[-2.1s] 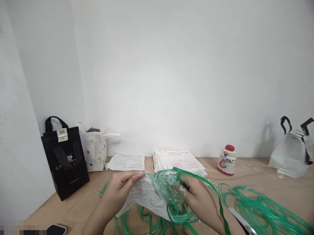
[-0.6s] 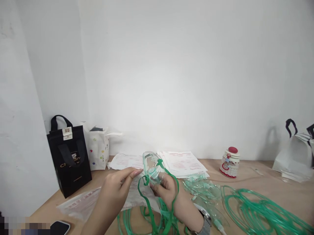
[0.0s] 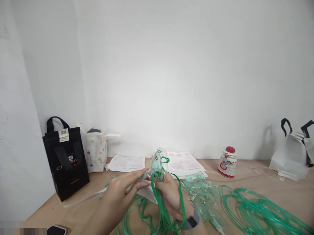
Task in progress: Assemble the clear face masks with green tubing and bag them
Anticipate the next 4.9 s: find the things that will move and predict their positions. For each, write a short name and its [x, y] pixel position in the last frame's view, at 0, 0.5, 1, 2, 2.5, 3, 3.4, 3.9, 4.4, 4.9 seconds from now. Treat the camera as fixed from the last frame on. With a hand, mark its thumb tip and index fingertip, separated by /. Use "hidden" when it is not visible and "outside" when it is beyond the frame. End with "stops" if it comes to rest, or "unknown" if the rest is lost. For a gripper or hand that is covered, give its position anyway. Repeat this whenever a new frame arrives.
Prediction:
clear face mask with green strap: [160, 165] [182, 169] hidden hidden hidden hidden hidden hidden hidden hidden
printed translucent packaging bag: [105, 193] [107, 198] [125, 185] [129, 199] [127, 202] [142, 200] [140, 202] [133, 204] [131, 207] [139, 186]
coiled green tubing: hidden [154, 170] [140, 158] [153, 168] [151, 167] [156, 161] [153, 165] [153, 180] [153, 185] [155, 168]
left hand: [143, 182]/[150, 171] [141, 176]/[149, 165] [126, 166]/[124, 162] [136, 172]/[137, 168] [134, 173]/[136, 169] [137, 169]/[138, 165] [134, 168]/[135, 163] [138, 176]/[140, 171] [134, 179]/[140, 176] [131, 168]/[130, 154]
right hand: [148, 175]/[144, 175] [167, 167]/[159, 166] unknown

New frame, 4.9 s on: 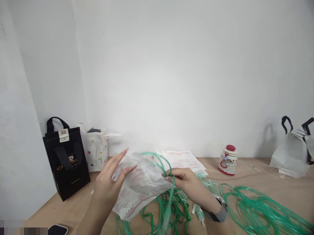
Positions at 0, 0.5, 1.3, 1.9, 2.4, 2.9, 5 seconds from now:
printed translucent packaging bag: [139, 185] [139, 201] [139, 200] [138, 198] [140, 204] [140, 204] [142, 194]
coiled green tubing: [155, 166] [158, 177] [155, 184] [146, 191] [147, 191] [148, 194] [142, 187]
left hand: [131, 167]/[129, 154] [137, 174]/[141, 175] [137, 171]/[142, 168] [136, 172]/[143, 164] [138, 174]/[143, 179] [137, 175]/[142, 178] [125, 159]/[120, 148]
right hand: [164, 175]/[159, 181] [166, 189]/[155, 181] [163, 180]/[153, 177] [161, 192]/[152, 196] [160, 186]/[147, 182] [162, 193]/[151, 203] outside

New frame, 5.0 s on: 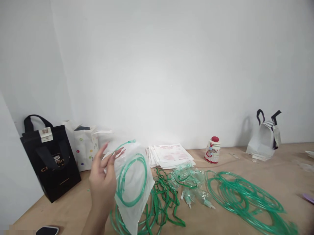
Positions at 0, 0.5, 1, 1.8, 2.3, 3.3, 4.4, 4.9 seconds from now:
clear face mask with green strap: [184, 178] [184, 178] [185, 180] [166, 152] [153, 157] [150, 162] hidden hidden
printed translucent packaging bag: [132, 186] [115, 185] [123, 192] [126, 185] [125, 187] [130, 197] [140, 184] [139, 181]
coiled green tubing: [132, 180] [115, 180] [123, 191] [125, 194] [124, 195] [128, 197] [140, 181] [142, 181]
left hand: [114, 154]/[108, 144] [99, 156]/[88, 143] [120, 159]/[118, 143] [115, 160]/[121, 154] [119, 163]/[129, 159] [133, 175]/[136, 172] [140, 182]/[146, 178] [142, 180]/[145, 190]
right hand: [174, 226]/[171, 219] [178, 188]/[178, 186] [168, 184]/[171, 176] [175, 146]/[169, 147] [159, 156]/[154, 156] [157, 166]/[152, 162] [169, 165]/[164, 167] [168, 171]/[164, 171]

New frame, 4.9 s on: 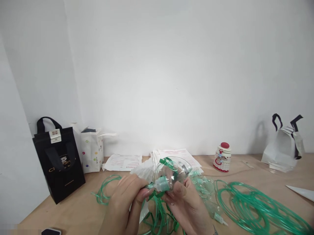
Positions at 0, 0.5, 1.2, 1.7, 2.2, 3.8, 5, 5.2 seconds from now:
clear face mask with green strap: [170, 175] [167, 175] [164, 177] [167, 167] [174, 163] [176, 161] [175, 161] [170, 159]
printed translucent packaging bag: [142, 189] [142, 194] [140, 201] [133, 194] [135, 198] [155, 196] [152, 190] [143, 196]
coiled green tubing: [146, 189] [141, 199] [138, 201] [132, 201] [133, 202] [153, 201] [151, 196] [142, 204]
left hand: [146, 189]/[149, 200] [145, 185]/[146, 200] [144, 183]/[145, 195] [128, 172]/[132, 164] [127, 182]/[126, 166] [159, 208]/[168, 216] [151, 197]/[161, 205] [142, 186]/[152, 192]
right hand: [175, 181]/[170, 180] [166, 176]/[167, 180] [160, 176]/[162, 181] [166, 166]/[167, 168] [173, 162]/[173, 162] [182, 163]/[183, 161] [187, 165]/[184, 164] [175, 162]/[171, 163]

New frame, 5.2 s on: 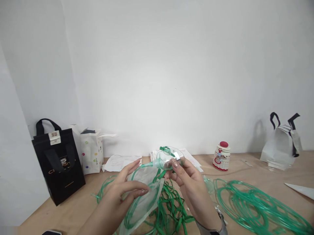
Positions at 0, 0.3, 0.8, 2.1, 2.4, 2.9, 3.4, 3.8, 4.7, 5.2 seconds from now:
clear face mask with green strap: [169, 159] [173, 159] [177, 158] [158, 165] [152, 170] [150, 171] [146, 178] [146, 181] [139, 181] [140, 184]
printed translucent packaging bag: [142, 196] [139, 196] [141, 199] [135, 203] [133, 205] [133, 203] [132, 203] [133, 205] [130, 203] [131, 203]
coiled green tubing: [141, 204] [139, 201] [140, 202] [135, 203] [132, 205] [132, 203] [131, 204] [131, 205] [127, 205] [126, 205]
left hand: [142, 186]/[151, 192] [136, 177]/[141, 164] [138, 179]/[142, 165] [141, 178]/[144, 177] [140, 178]/[144, 183] [134, 173]/[141, 172] [136, 172]/[141, 170] [139, 178]/[142, 172] [134, 179]/[135, 170] [136, 182]/[138, 171]
right hand: [174, 161]/[170, 163] [175, 157]/[174, 162] [178, 158]/[178, 163] [163, 162]/[160, 164] [158, 165]/[157, 173] [158, 167]/[156, 160] [155, 175]/[154, 172] [154, 180]/[154, 172] [163, 170]/[161, 179] [152, 177]/[147, 171]

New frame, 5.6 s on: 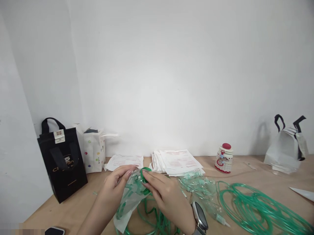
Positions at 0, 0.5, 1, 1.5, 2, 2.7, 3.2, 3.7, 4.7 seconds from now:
clear face mask with green strap: [139, 183] [138, 188] [136, 188] [139, 192] [147, 183] [147, 180] [146, 183] stops
printed translucent packaging bag: [130, 202] [135, 195] [135, 194] [138, 200] [138, 205] [140, 207] [138, 207] [136, 208] [134, 208]
coiled green tubing: [128, 201] [130, 199] [131, 203] [132, 207] [137, 212] [139, 211] [136, 213] [135, 213] [131, 213]
left hand: [133, 170]/[137, 168] [137, 175]/[139, 170] [137, 176]/[140, 170] [140, 178]/[146, 174] [137, 181]/[137, 187] [143, 185]/[146, 192] [140, 176]/[146, 182] [139, 174]/[143, 180] [138, 175]/[144, 183]
right hand: [148, 186]/[138, 173] [145, 205]/[137, 180] [138, 197]/[134, 182] [143, 209]/[136, 190] [149, 197]/[149, 171] [154, 179]/[148, 176] [149, 198]/[144, 179] [149, 187]/[153, 182] [141, 199]/[143, 186]

